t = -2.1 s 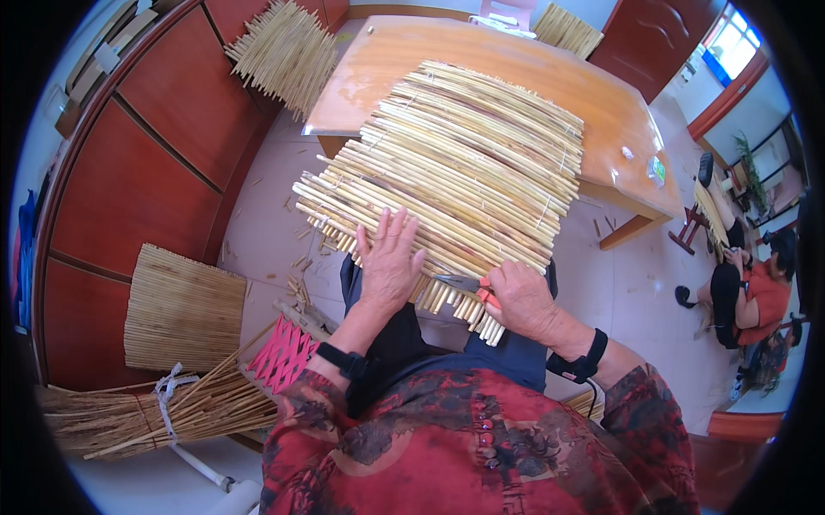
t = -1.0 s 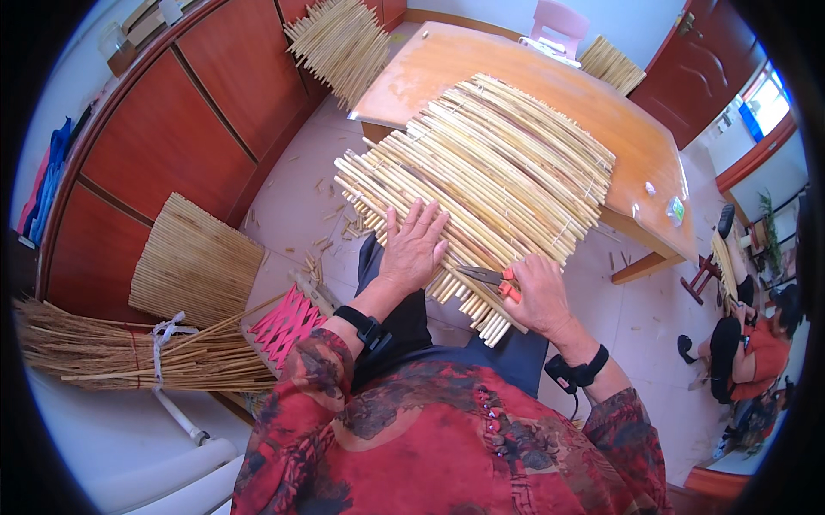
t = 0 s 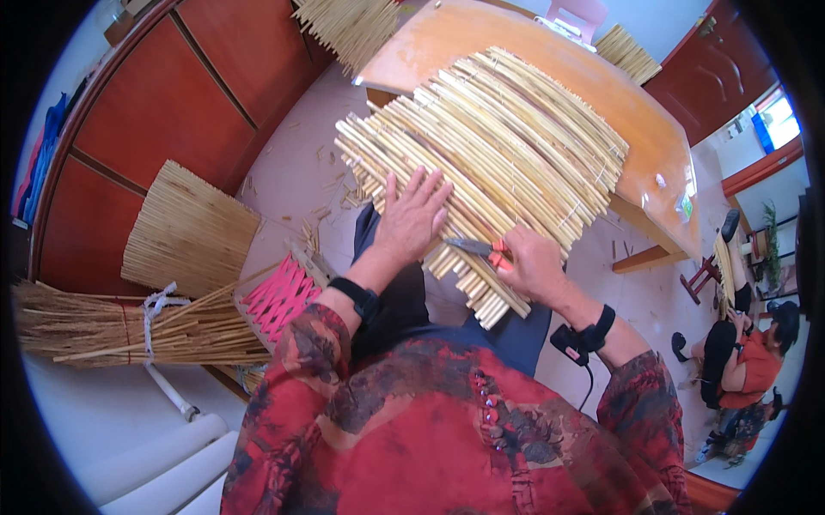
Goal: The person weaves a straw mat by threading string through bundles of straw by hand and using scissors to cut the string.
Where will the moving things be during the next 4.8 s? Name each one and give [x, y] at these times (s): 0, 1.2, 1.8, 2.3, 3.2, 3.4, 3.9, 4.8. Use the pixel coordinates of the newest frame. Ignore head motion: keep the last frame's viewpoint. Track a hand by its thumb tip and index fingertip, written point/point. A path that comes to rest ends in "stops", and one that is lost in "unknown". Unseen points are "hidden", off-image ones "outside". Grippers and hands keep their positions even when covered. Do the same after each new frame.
woven straw mat: [486, 174] [498, 162] [490, 163] [494, 151] [473, 163] [473, 163] [474, 165] [486, 158]
orange-handled pliers: [486, 251] [609, 196] [640, 180] stops
white string: hidden hidden hidden [474, 203] [472, 236] [517, 220] [485, 222] [499, 232]
left hand: [440, 206]/[445, 177] [429, 198]/[436, 202] [430, 205]/[437, 208] [468, 228]/[473, 215] [385, 249]/[399, 247] [421, 269]/[430, 264] [454, 256]/[460, 244] [439, 241]/[438, 226]
right hand: [495, 249]/[508, 239] [612, 204]/[618, 199] [637, 189]/[643, 192] [471, 214]/[468, 208] [488, 240]/[489, 231] [477, 243]/[479, 236] [484, 217]/[485, 224] [497, 249]/[498, 254]

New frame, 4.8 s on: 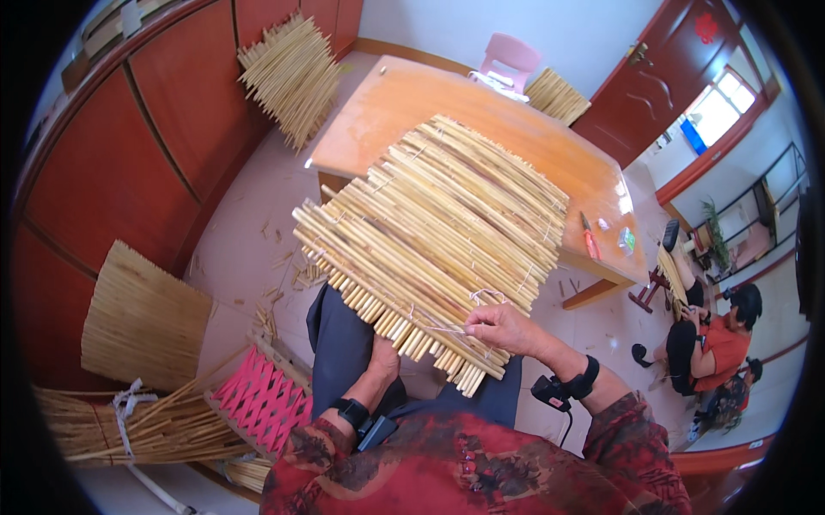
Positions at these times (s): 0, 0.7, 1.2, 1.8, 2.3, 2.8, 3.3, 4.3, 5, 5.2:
woven straw mat: [441, 242] [438, 246] [436, 246] [431, 249] [430, 246] [430, 246] [425, 248] [451, 251] [449, 239] [448, 236]
white string: [467, 315] [546, 235] [503, 244] [465, 266] [492, 248] [490, 249] [480, 242] [480, 289] [523, 242] [529, 237]
left hand: [405, 327]/[399, 311] [394, 326]/[399, 324] [398, 327]/[405, 326] [400, 331]/[406, 330] [407, 328]/[413, 328] [403, 324]/[409, 321] [416, 328]/[426, 321] [401, 385]/[408, 383] unknown
right hand: [469, 332]/[468, 335] [701, 124]/[689, 120] [591, 144]/[583, 143] [482, 219]/[479, 213] [446, 327]/[449, 323] [448, 330]/[450, 335] [488, 253]/[481, 269] [501, 242]/[488, 257] [470, 293]/[461, 314] [479, 295]/[471, 319]

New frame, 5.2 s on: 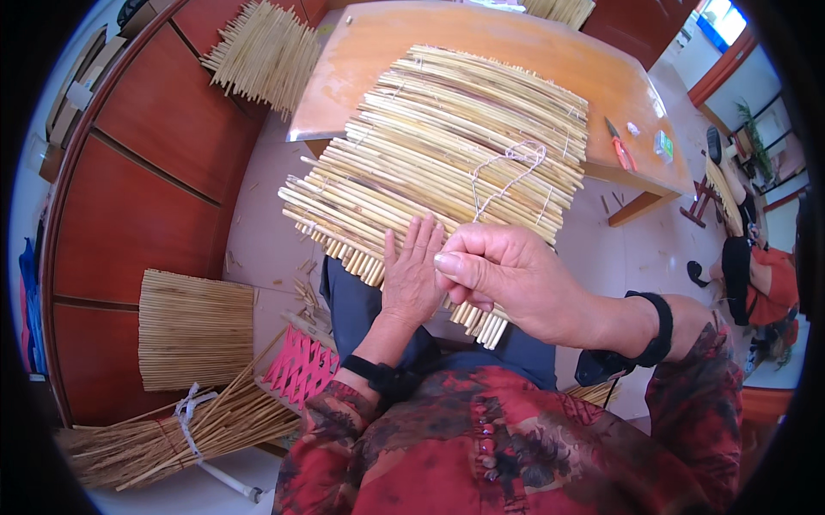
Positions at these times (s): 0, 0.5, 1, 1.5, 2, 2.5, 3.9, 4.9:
white string: [505, 173] [513, 184] [545, 234] [624, 242] [658, 234] [616, 222] [539, 286] [514, 270]
left hand: [454, 272]/[440, 230] [450, 287]/[451, 271] [477, 273]/[474, 276] [441, 220]/[445, 230] [533, 172]/[531, 182] [402, 114]/[406, 124] [538, 294]/[539, 289] [512, 282]/[517, 269]
right hand: [444, 261]/[446, 289] [561, 175]/[555, 191] [632, 241]/[630, 237] [742, 258]/[738, 261] [739, 281]/[737, 282] [716, 307]/[713, 307] [555, 289]/[550, 282] [528, 275]/[526, 271]

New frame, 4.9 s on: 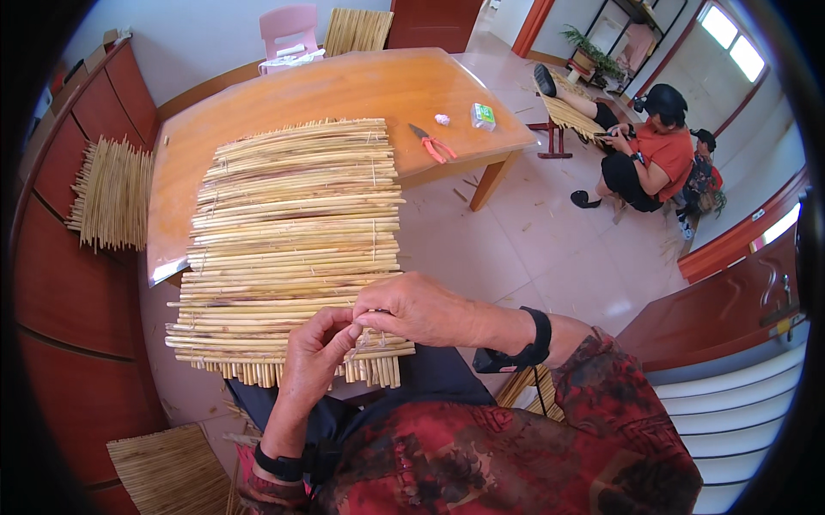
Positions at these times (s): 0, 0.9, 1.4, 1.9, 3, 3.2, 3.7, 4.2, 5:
white string: [355, 322] [364, 305] [359, 283] [355, 258] [305, 193] [279, 289] [286, 306] [306, 259] [277, 260]
left hand: [359, 332]/[361, 318] [295, 321]/[297, 321] [219, 309]/[221, 308] [227, 305]/[229, 307] [189, 282]/[179, 257] [194, 345]/[196, 333] [302, 378]/[309, 364] [265, 367]/[264, 350] [314, 386]/[318, 367]
right hand: [364, 322]/[365, 317] [438, 288]/[434, 289] [502, 259]/[500, 262] [530, 204]/[522, 209] outside [374, 94]/[360, 90] [303, 289]/[294, 280] [332, 152]/[330, 146] [226, 105]/[217, 106]

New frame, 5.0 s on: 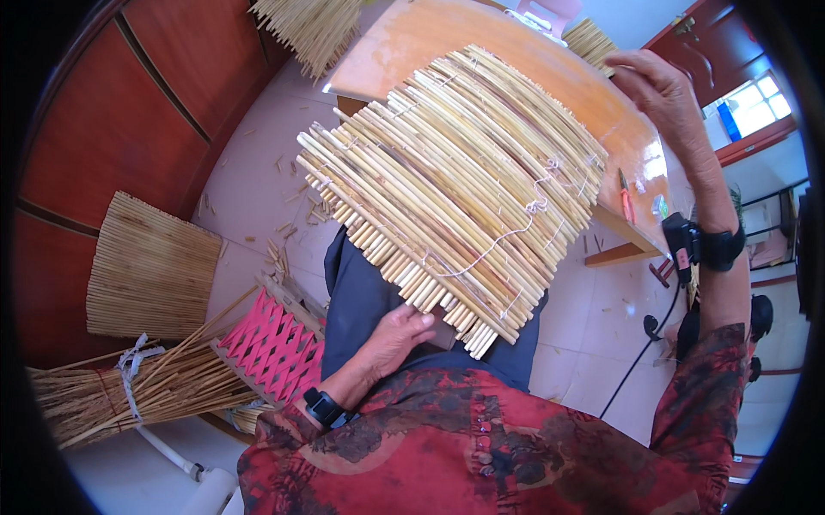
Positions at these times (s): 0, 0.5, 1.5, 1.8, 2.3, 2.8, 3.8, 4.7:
woven straw mat: [458, 187] [453, 190] [453, 185] [456, 187] [456, 189] [457, 188] [466, 175] [474, 175]
white string: [528, 216] [534, 209] [524, 221] [522, 219] [520, 216] [512, 214] [512, 211] [506, 210]
left hand: [433, 319]/[437, 301] [450, 310]/[450, 290] [454, 300]/[445, 279] [453, 302]/[441, 275] [455, 301]/[443, 275] [457, 301]/[445, 274] [433, 295]/[429, 279] [433, 298]/[438, 288]
right hand: [610, 82]/[597, 69] [618, 134]/[610, 133] [464, 278]/[450, 271] [462, 274]/[450, 271] [463, 269]/[456, 268] [463, 273]/[461, 269] [464, 278]/[463, 278] [467, 277]/[466, 273]

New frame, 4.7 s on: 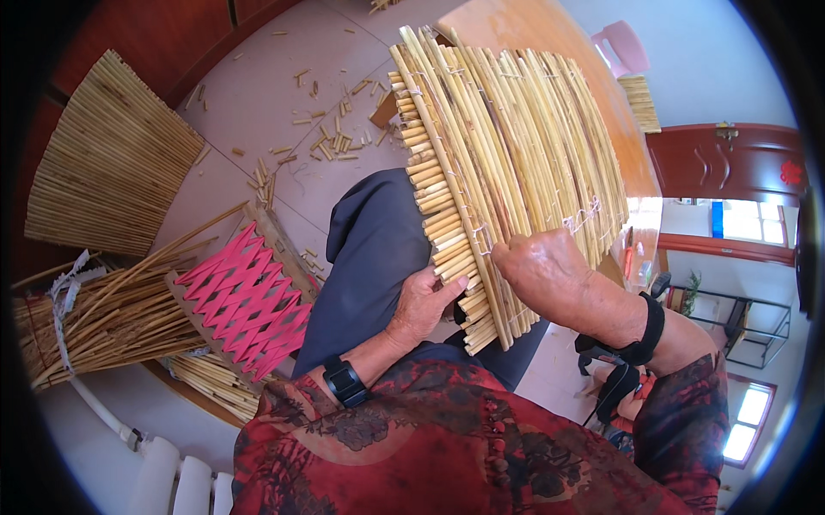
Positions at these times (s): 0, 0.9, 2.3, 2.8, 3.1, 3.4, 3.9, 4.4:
woven straw mat: [505, 167] [505, 166] [512, 159] [531, 191] [545, 218] [692, 226] [663, 221] [549, 238]
white string: [580, 216] [578, 219] [579, 222] [601, 242] [598, 263] [666, 306] hidden hidden
left hand: [463, 280]/[465, 270] [462, 277]/[463, 272] [464, 269]/[464, 272] [468, 269]/[470, 256] [480, 284]/[477, 260] [598, 316]/[615, 293] [560, 340]/[589, 327] [500, 344]/[521, 330]
right hand: [516, 268]/[517, 264] [502, 262]/[504, 258] [483, 262]/[489, 209] [547, 234]/[556, 198] [535, 243]/[545, 213] [658, 283]/[680, 247] [559, 270]/[578, 253] [497, 302]/[506, 287]

